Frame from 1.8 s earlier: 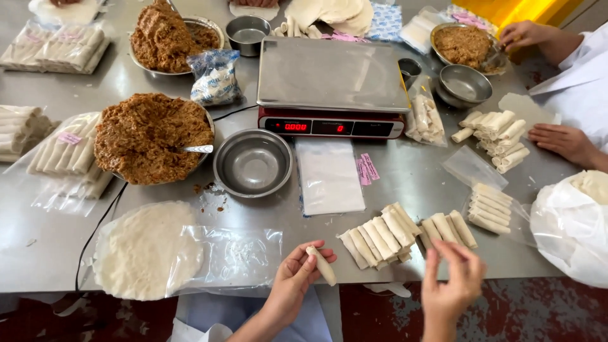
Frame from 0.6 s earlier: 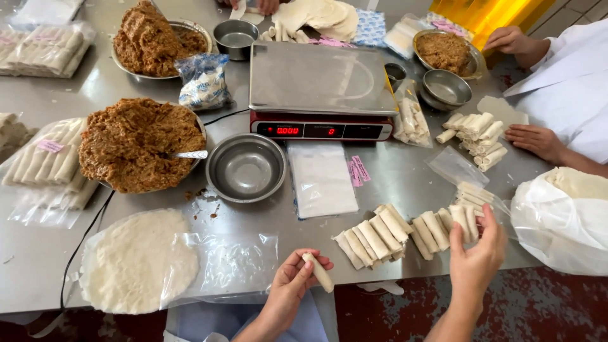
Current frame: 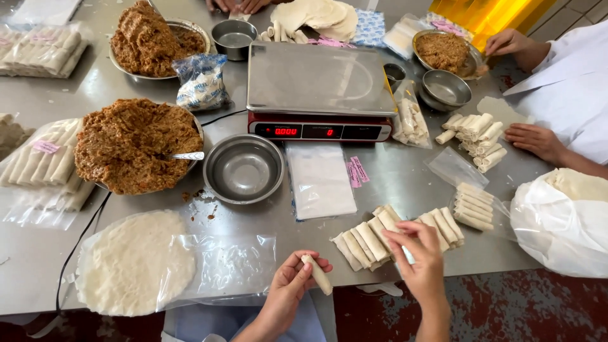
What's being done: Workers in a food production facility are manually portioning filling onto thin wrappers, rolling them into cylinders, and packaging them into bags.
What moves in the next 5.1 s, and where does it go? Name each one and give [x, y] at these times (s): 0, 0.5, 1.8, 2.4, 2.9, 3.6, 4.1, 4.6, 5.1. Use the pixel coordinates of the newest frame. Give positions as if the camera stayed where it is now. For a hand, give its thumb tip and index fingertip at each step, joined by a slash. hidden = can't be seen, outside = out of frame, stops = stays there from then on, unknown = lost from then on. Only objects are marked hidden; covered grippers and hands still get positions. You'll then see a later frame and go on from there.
bunch of spring rolls: [317, 274] [317, 275] [325, 267] [334, 272] [314, 273] [315, 277] [321, 276] [323, 279] [315, 271]
left hand: [308, 262]/[318, 257] [308, 262]/[318, 257] [317, 257]/[327, 242] [325, 264]/[329, 239] [306, 260]/[311, 244] [308, 258]/[313, 247] [322, 274]/[319, 249] [326, 288]/[325, 261] [311, 256]/[312, 243]
right hand: [388, 245]/[385, 232] [453, 225]/[460, 218] [399, 243]/[402, 229] [350, 276]/[345, 261] [312, 292]/[319, 265] [383, 245]/[382, 227] [334, 280]/[334, 267] [343, 281]/[342, 271] [316, 302]/[344, 267]

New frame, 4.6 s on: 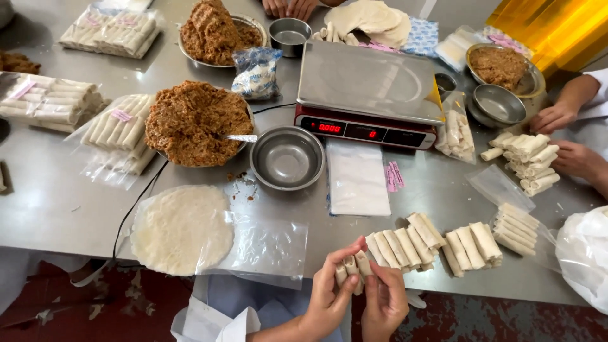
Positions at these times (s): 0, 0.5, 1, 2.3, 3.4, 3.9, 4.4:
clear plastic bag: [255, 246] [255, 246] [255, 246] [255, 246] [255, 243] [249, 256] [248, 262]
bunch of spring rolls: [352, 269] [345, 261] [335, 256] [325, 273] [339, 265] [301, 266] [281, 269]
left hand: [356, 275]/[358, 250] [342, 247]/[343, 235] [347, 252]/[333, 229] [332, 299]/[329, 228] [288, 246]/[298, 234] [297, 253]/[294, 247] [296, 265]/[300, 264]
right hand: [371, 275]/[370, 265] [343, 290]/[374, 261] [346, 288]/[350, 264] [322, 292]/[329, 252] [334, 272]/[345, 249] [299, 272]/[300, 252] [290, 277]/[278, 259]

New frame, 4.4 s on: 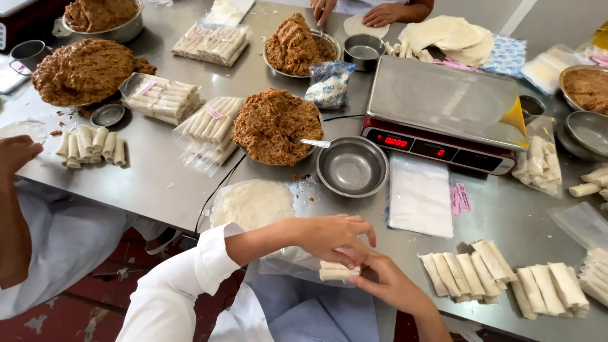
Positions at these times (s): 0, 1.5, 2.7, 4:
clear plastic bag: [309, 256] [319, 256] [338, 246] [352, 254]
bunch of spring rolls: [339, 269] [313, 257] [331, 243] [328, 245]
left hand: [355, 267]/[358, 267] [314, 273]/[314, 227] [342, 283]/[333, 229] [431, 277]/[435, 241]
right hand: [347, 277]/[337, 259] [318, 284]/[316, 244] [325, 256]/[325, 229] [442, 282]/[457, 270]

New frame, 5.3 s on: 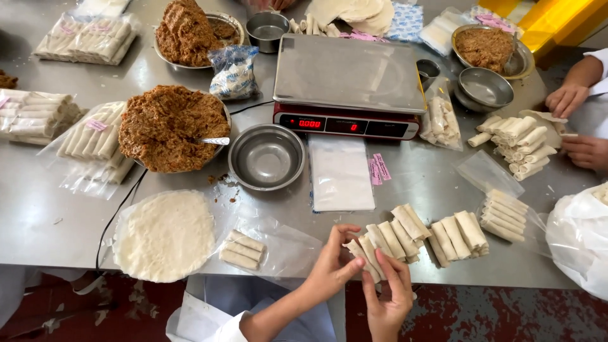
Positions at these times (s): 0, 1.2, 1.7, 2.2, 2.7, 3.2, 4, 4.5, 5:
bunch of spring rolls: [365, 258] [345, 257] [351, 256] [345, 255] [304, 241] [303, 248] [310, 183] [291, 150] [291, 154]
left hand: [365, 257]/[359, 231] [348, 249]/[347, 230] [348, 260]/[356, 235] [341, 260]/[351, 237] [273, 254]/[288, 220] [244, 256]/[281, 217] [212, 247]/[218, 246] [209, 257]/[218, 255] [214, 254]/[223, 252]
right hand: [366, 271]/[378, 252] [384, 256]/[382, 250] [361, 264]/[364, 244] [357, 261]/[361, 242] [302, 261]/[314, 229] [294, 258]/[305, 230] [297, 198]/[302, 170] [291, 160]/[282, 144] [296, 157]/[283, 149]

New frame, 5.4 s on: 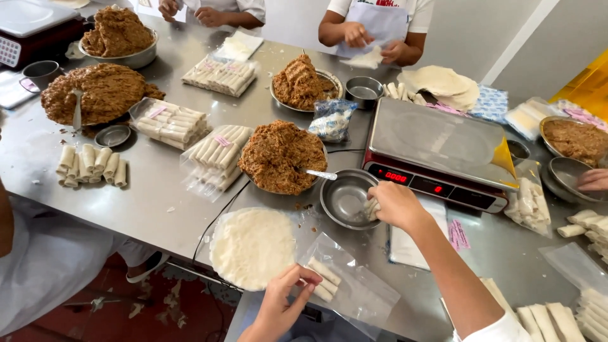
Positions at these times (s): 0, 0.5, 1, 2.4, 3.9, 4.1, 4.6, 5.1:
bunch of spring rolls: [323, 279] [323, 279] [323, 279] [323, 279] [324, 290] [322, 295] stops
bunch of spring rolls: [373, 206] [433, 320] [368, 294] [349, 281] [333, 261] [332, 269] stops
left hand: [311, 281]/[320, 282] [356, 277]/[363, 273] [383, 272]/[382, 281] [394, 292]/[392, 290] [306, 261]/[313, 250] [307, 274]/[311, 253] [318, 277]/[315, 246] [311, 268]/[316, 244]
right hand: [385, 211]/[372, 202] [426, 328]/[437, 305] [358, 304]/[376, 281] [369, 312]/[369, 286] [390, 307]/[389, 269] [382, 316]/[368, 295] [351, 306]/[342, 277] [362, 308]/[352, 285]

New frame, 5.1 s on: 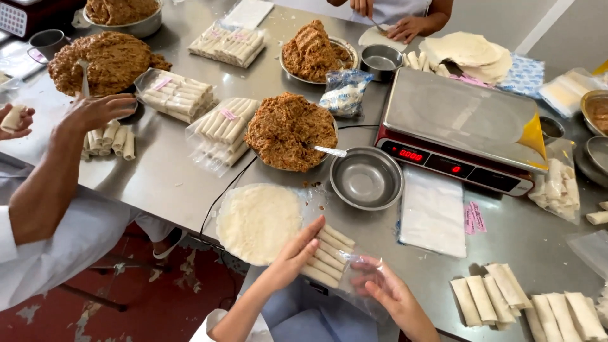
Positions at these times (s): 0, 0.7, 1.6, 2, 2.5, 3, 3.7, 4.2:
bunch of spring rolls: hidden hidden [594, 307] [597, 307] [530, 328] [474, 312] [487, 307] [481, 304]
left hand: [316, 242]/[322, 219] [321, 267]/[329, 239] [343, 285]/[344, 238] [381, 317]/[396, 312] [487, 337]/[492, 314] [462, 306]/[462, 287] [468, 306]/[471, 273] [463, 304]/[466, 273]
right hand: [366, 283]/[358, 261] [341, 298]/[327, 287] [384, 304]/[396, 263] [585, 320]/[601, 312] outside [606, 326]/outside [479, 320]/[490, 302] [453, 318]/[475, 299]

